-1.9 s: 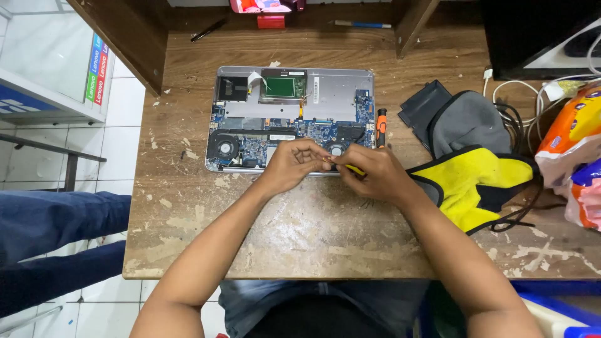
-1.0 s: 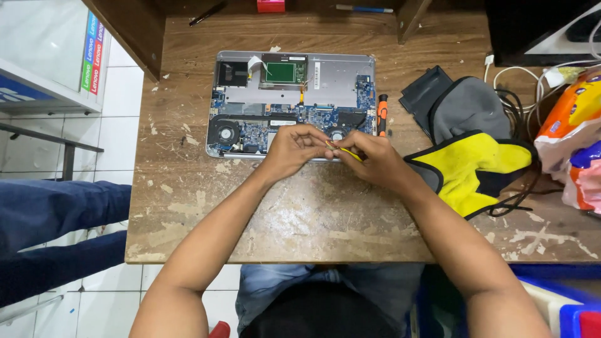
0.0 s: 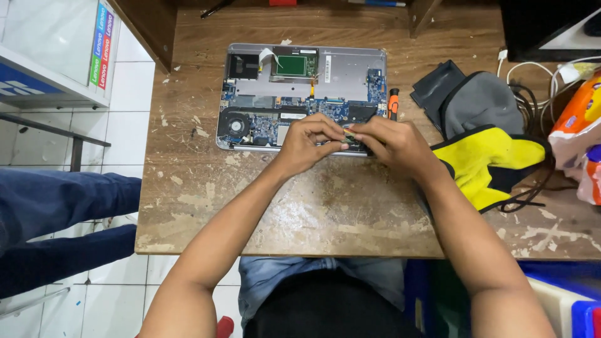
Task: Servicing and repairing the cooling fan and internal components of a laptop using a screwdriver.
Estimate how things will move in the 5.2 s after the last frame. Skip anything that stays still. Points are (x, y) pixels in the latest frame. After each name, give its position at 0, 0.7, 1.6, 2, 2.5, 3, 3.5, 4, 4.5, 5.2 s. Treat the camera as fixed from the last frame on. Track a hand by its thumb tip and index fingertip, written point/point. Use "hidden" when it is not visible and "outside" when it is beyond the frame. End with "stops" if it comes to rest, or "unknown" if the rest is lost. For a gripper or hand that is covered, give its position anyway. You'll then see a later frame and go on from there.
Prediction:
small green circuit board: (347, 139) (339, 134) (339, 134) (338, 133) (337, 131) stops
yellow utility knife: (362, 140) (368, 140) (370, 135) (370, 135) (372, 133) (366, 144) (366, 139) (369, 134) (374, 133) (368, 134)
left hand: (346, 147)/(344, 136) (345, 146)/(338, 117) (338, 141)/(340, 113) (337, 140)/(338, 113) (336, 138)/(336, 113) (336, 135)/(336, 111) stops

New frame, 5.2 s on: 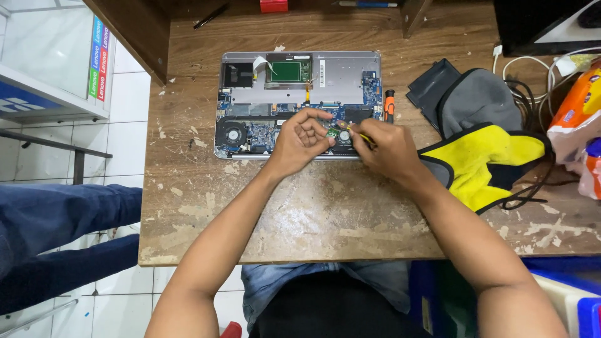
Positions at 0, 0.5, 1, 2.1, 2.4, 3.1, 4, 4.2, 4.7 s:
small green circuit board: (332, 133) (334, 134) (334, 135) (335, 136) (334, 134) (323, 123) (333, 134) stops
left hand: (331, 140)/(330, 115) (332, 141)/(331, 115) (334, 143)/(332, 116) (334, 144)/(332, 117) (333, 139)/(334, 127) (327, 131)/(318, 109) (333, 142)/(331, 126) (333, 143)/(330, 118) (333, 145)/(329, 118)

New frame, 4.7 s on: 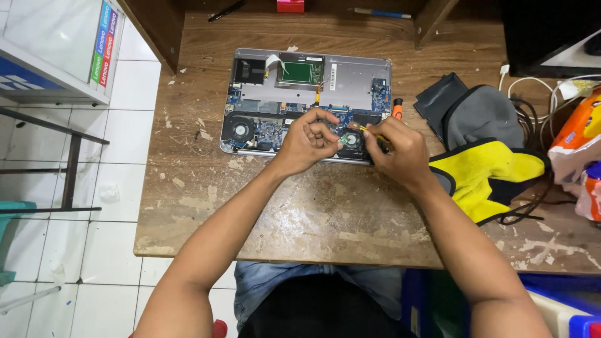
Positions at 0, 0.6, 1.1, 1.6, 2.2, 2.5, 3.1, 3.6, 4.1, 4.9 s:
yellow utility knife: (378, 137) (365, 149) (362, 143) (367, 145) (368, 149) (369, 150) (370, 152) (371, 152) (369, 153) (373, 147)
left hand: (340, 147)/(339, 121) (340, 147)/(339, 123) (343, 147)/(340, 124) (343, 150)/(344, 118) (344, 153)/(343, 123) (345, 155)/(343, 125) stops
right hand: (365, 133)/(367, 136) (354, 145)/(356, 148) (356, 142)/(357, 145) (357, 140)/(359, 143) (352, 145)/(351, 147) (353, 149)/(354, 151) (353, 149)/(351, 150) (353, 147)/(353, 149) (351, 150)/(349, 152) (357, 142)/(356, 146)

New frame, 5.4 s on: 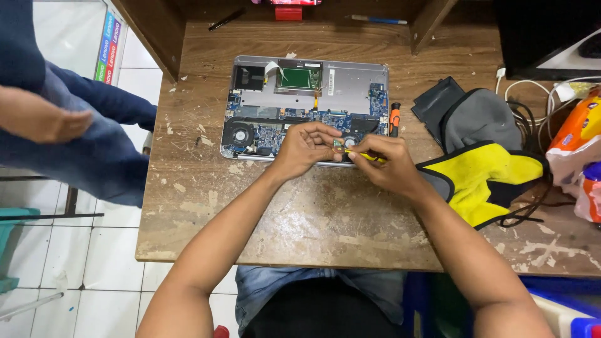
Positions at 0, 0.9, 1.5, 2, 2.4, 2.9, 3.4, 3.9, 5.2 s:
yellow utility knife: (367, 157) (370, 157) (369, 153) (372, 146) (372, 145) (367, 151) stops
right hand: (349, 152)/(349, 155) (349, 152)/(350, 156) (351, 148)/(352, 151) (357, 140)/(358, 143) (358, 140)/(357, 142) (352, 147)/(349, 150) (350, 154)/(348, 152) stops

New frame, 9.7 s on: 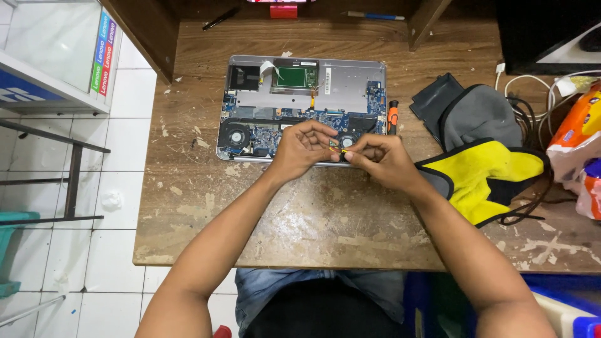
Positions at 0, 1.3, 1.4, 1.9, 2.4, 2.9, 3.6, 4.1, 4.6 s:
small green circuit board: (334, 146) (336, 146) (336, 145) (336, 138) (343, 140) (349, 143) (357, 132) (362, 131) (362, 141)
yellow utility knife: (366, 157) (370, 152) (368, 150) (392, 157) (398, 164) (402, 188) stops
left hand: (339, 157)/(334, 131) (340, 158)/(335, 130) (340, 156)/(335, 130) (337, 144)/(338, 129) (339, 142)/(345, 130) (345, 148)/(344, 128) (336, 142)/(317, 112) (339, 152)/(318, 130) (336, 152)/(329, 137)
right hand: (347, 157)/(345, 154) (346, 150)/(348, 151) (347, 145)/(347, 149) (384, 127)/(390, 121) (388, 130)/(398, 122) (354, 145)/(349, 141) (364, 133)/(362, 130) (369, 134)/(366, 129) (367, 142)/(365, 135)

